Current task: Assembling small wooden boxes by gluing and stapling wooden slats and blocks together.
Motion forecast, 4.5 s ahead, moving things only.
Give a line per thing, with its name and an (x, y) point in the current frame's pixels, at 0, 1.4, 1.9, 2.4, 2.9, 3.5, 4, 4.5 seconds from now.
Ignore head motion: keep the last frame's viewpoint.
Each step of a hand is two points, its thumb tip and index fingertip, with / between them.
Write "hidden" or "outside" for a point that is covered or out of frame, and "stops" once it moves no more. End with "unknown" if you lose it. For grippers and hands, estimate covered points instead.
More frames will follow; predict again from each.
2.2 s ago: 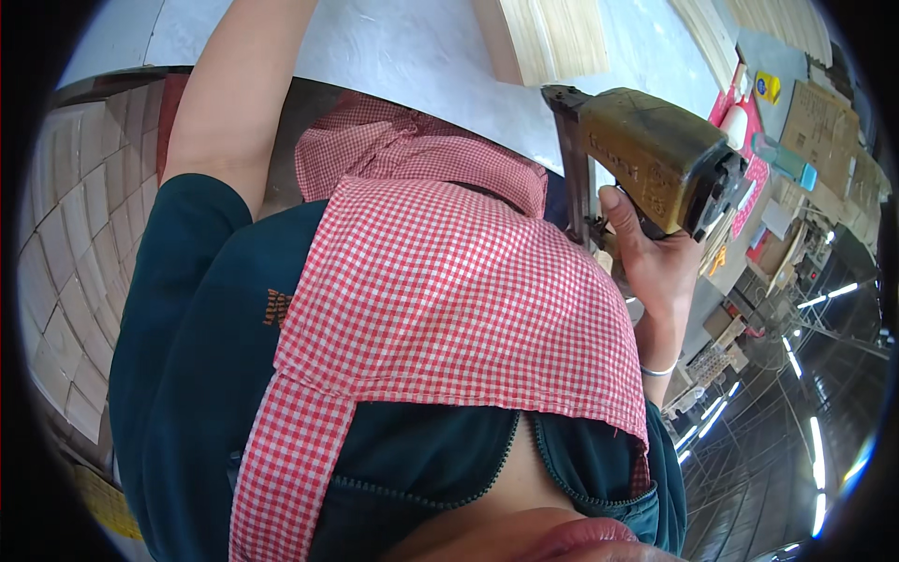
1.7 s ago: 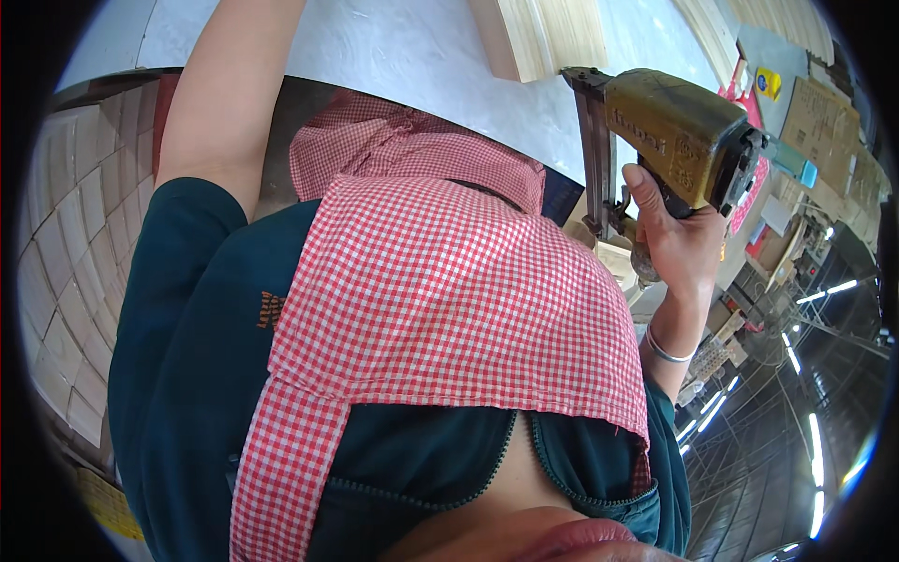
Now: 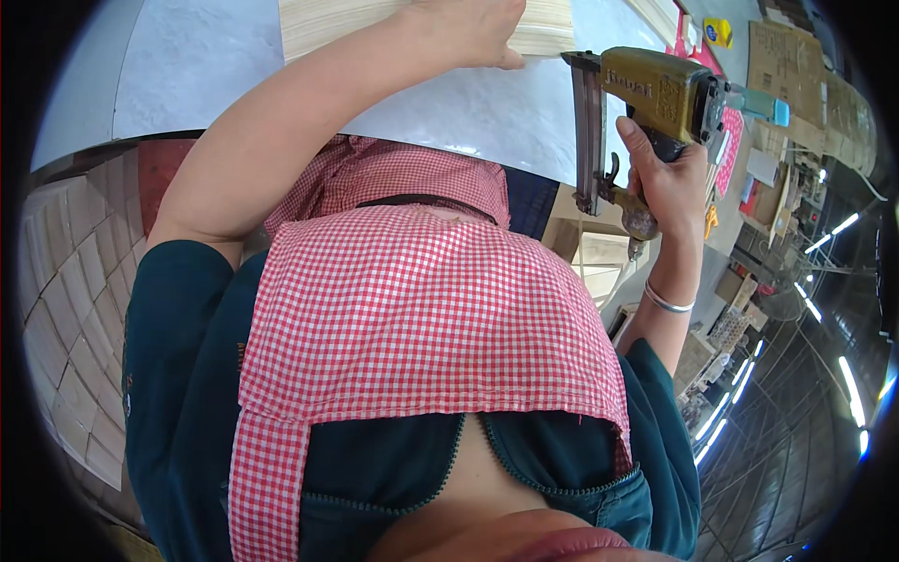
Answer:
brass-colored pneumatic staple gun: (646, 105) (644, 103) (636, 101) (640, 92) (626, 48) (614, 29) (663, 65) (681, 145)
assembled wooden box: hidden (492, 28) (538, 20) (569, 15) outside (532, 4) (533, 14) outside
right hand: (619, 124)/(627, 142) (613, 131)/(623, 137) (603, 137)/(619, 118) (604, 130)/(617, 111) (596, 91)/(610, 70) (586, 70)/(599, 56) (642, 74)/(649, 89) (664, 159)/(678, 160)

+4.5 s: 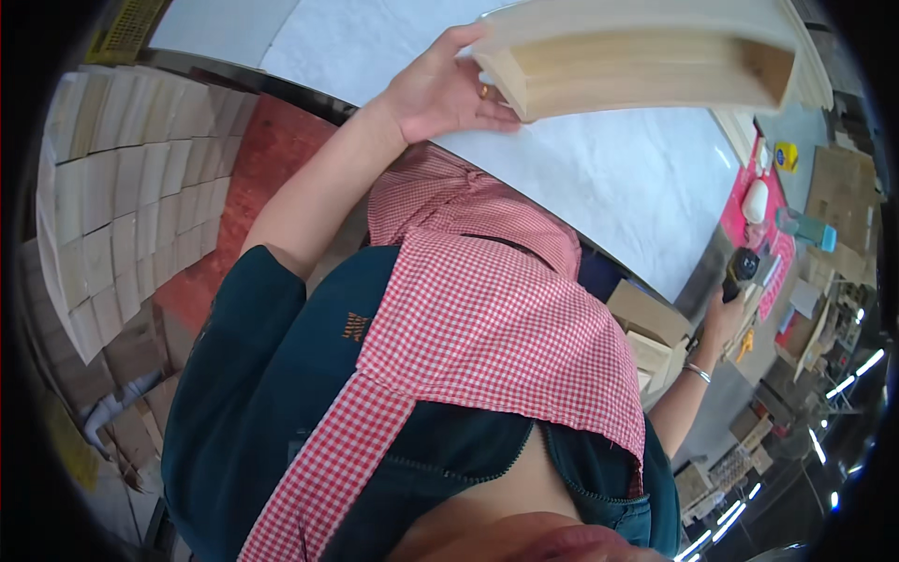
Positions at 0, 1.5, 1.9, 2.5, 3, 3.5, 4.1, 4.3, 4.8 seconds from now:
brass-colored pneumatic staple gun: (739, 273) hidden hidden hidden hidden hidden (699, 287) stops
assembled wooden box: (639, 59) hidden (67, 115) hidden hidden hidden hidden hidden hidden
grooved wooden slat that folds into a frame: hidden (552, 8) (552, 8) (592, 13) (560, 19) (587, 30) (546, 92) (548, 96) (545, 101)
right hand: (720, 285)/(733, 288) (714, 219)/(726, 221) (703, 216)/(718, 216) (675, 119)/(687, 104) (677, 147)/(682, 137) (680, 146)/(684, 144) (554, 142)/(573, 136) (536, 135)/(559, 127) (536, 130)/(554, 125)

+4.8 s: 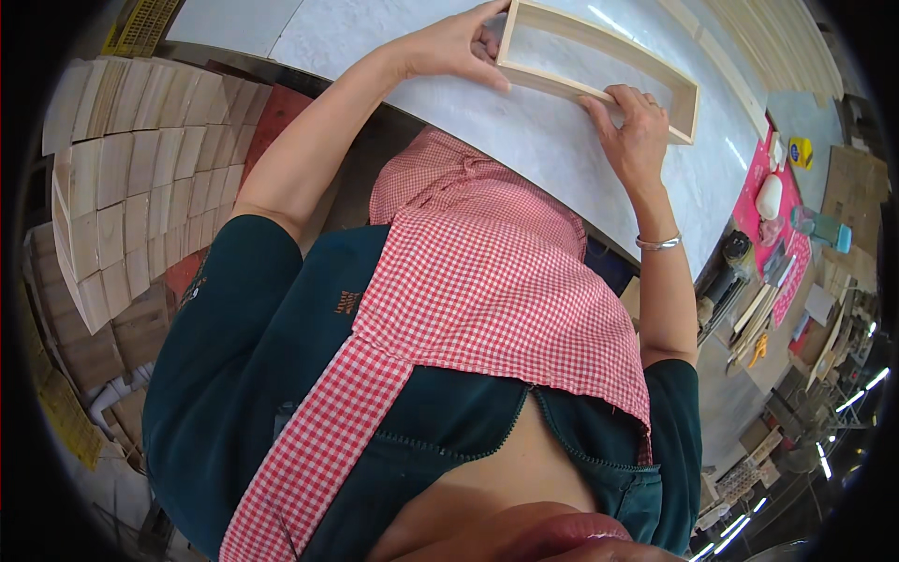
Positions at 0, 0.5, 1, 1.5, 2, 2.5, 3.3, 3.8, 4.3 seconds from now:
brass-colored pneumatic staple gun: (732, 261) (732, 261) (733, 255) (739, 261) (722, 248) (671, 226) (667, 218) stops
grooved wooden slat that folds into a frame: (597, 73) (601, 72) (609, 70) (662, 79) (688, 110) (673, 112) (666, 107) (675, 89) (675, 94)
left hand: (512, 75)/(519, 12) (504, 74)/(522, 11) (517, 85)/(516, 31) (578, 77)/(566, 60) (620, 110)/(603, 75) (600, 125)/(590, 75) (608, 113)/(595, 74) (615, 82)/(601, 70) (615, 87)/(602, 77)
right hand: (587, 100)/(604, 97) (508, 96)/(497, 58) (717, 244)/(741, 253) (724, 277)/(734, 286) (679, 261)/(703, 253) (600, 238)/(640, 219) (599, 237)/(636, 218) (592, 239)/(631, 219) (592, 241)/(634, 217)

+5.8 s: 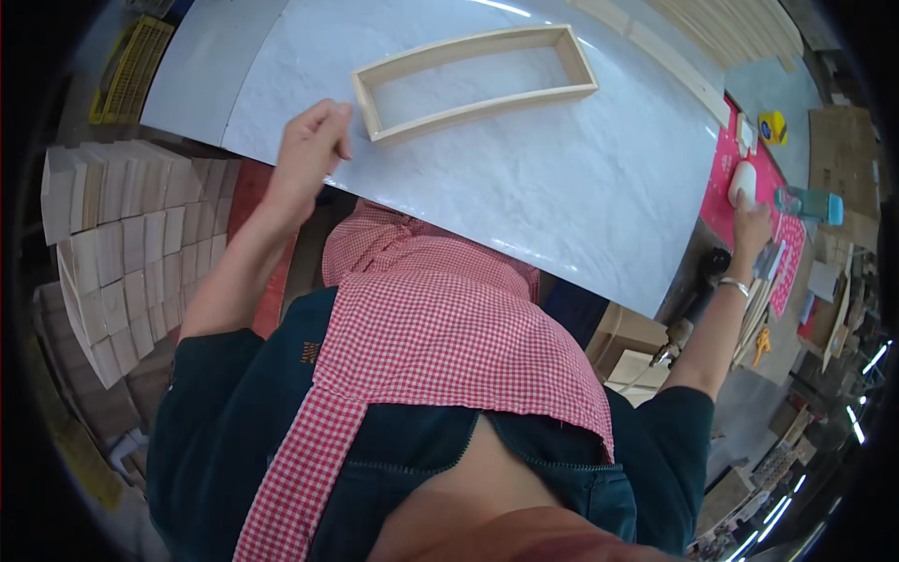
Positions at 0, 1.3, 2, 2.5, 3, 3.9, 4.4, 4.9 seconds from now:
white glue bottle with red nozzle: (743, 183) (497, 117) (499, 72) (533, 57) (622, 110) (693, 178) (683, 232) (497, 139)
left hand: (344, 110)/(354, 134) (500, 191)/(504, 160) (504, 195)/(505, 165) (508, 195)/(508, 167) (504, 195)/(504, 172) (498, 190)/(498, 170) (499, 188)/(500, 166) (502, 196)/(502, 176)
right hand: (742, 196)/(761, 208) (492, 125)/(533, 90) (485, 77)/(533, 48) (521, 56)/(571, 45) (623, 103)/(663, 108) (698, 170)/(721, 182) (692, 220)/(713, 228) (515, 128)/(556, 116)

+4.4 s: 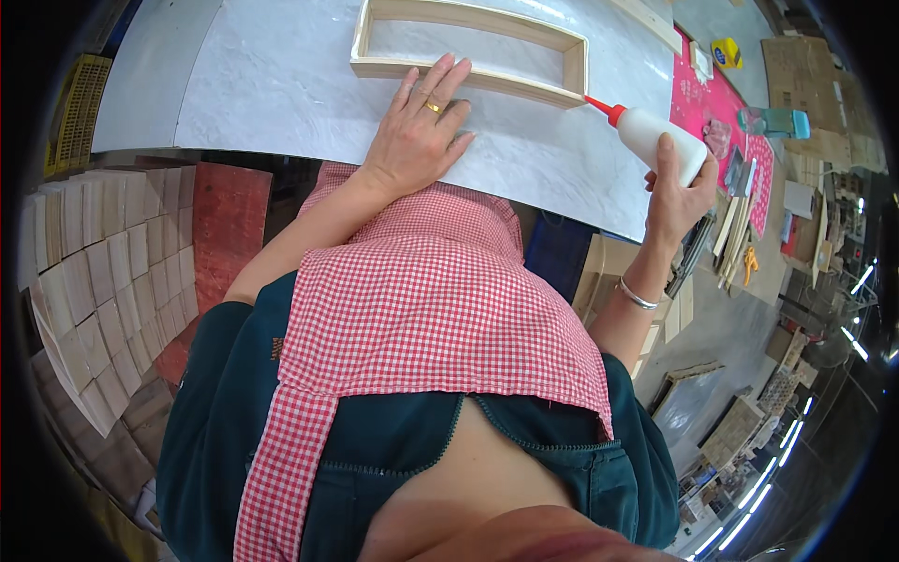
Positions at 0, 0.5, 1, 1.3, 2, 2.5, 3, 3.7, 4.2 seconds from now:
white glue bottle with red nozzle: (659, 143) (476, 68) (513, 74) (578, 106) (658, 152) (713, 119) hidden hidden (717, 113)
flat rectangular wooden panel: hidden hidden hidden hidden hidden hidden hidden (631, 338) (683, 341)
left hand: (467, 133)/(465, 111) (472, 140)/(468, 120) (473, 139)/(465, 123) (471, 137)/(462, 126) (466, 137)/(462, 123) (459, 143)/(459, 125) (441, 139)/(448, 122) (439, 122)/(448, 106) (455, 131)/(463, 112)
right hand: (665, 134)/(686, 143) (480, 61)/(517, 50) (511, 71)/(553, 62) (584, 98)/(615, 98) (665, 144)/(682, 154) (706, 118)/(724, 137) (717, 124)/(718, 135) (614, 324)/(605, 345) (661, 320)/(651, 335)

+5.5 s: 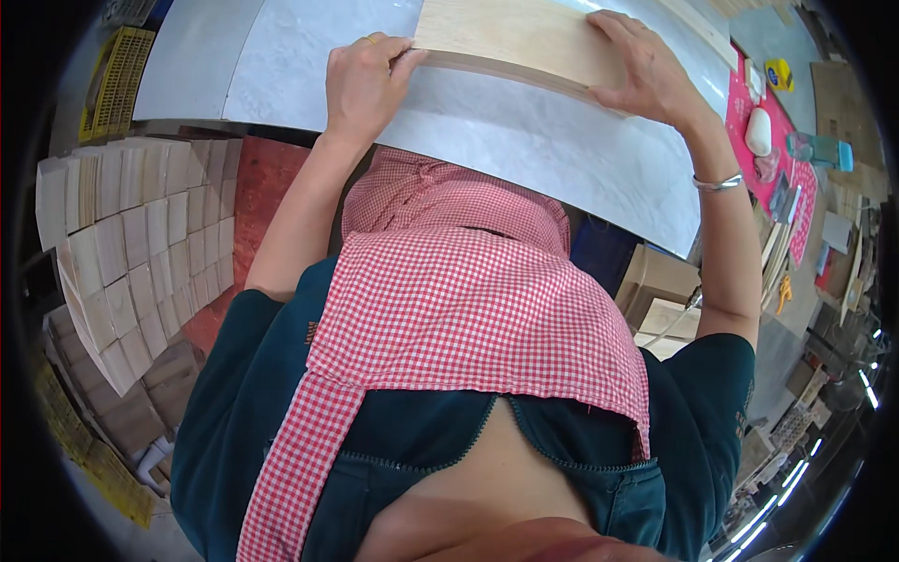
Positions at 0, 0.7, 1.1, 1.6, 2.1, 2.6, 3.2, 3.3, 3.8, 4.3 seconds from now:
brass-colored pneumatic staple gun: (736, 234) (736, 234) (736, 234) (736, 234) (735, 219) (761, 236) (711, 181) (714, 182) (715, 175) (692, 161)
grooved wooden slat that folds into a frame: (517, 76) (517, 76) (517, 76) (517, 76) (515, 90) (520, 95) (524, 96) (526, 96) (532, 104) (577, 108)
flat rectangular wooden panel: (517, 34) (543, 42) (542, 42) (536, 60) (530, 60) (526, 69) (527, 73) (530, 73) (533, 72) (574, 79)
left hand: (418, 54)/(410, 44) (410, 54)/(401, 46) (405, 54)/(397, 47) (450, 75)/(419, 55) (603, 125)/(597, 83) (607, 131)/(594, 97) (610, 138)/(599, 106) (611, 138)/(600, 105) (447, 93)/(445, 50) (510, 104)/(502, 70)
right hand: (600, 75)/(595, 22) (645, 118)/(648, 114) (644, 119)/(645, 119) (639, 142)/(639, 145) (721, 230)/(742, 238) (737, 242)/(741, 252) (687, 208)/(696, 215) (684, 207)/(692, 215) (686, 205)/(696, 211) (666, 195)/(678, 194)

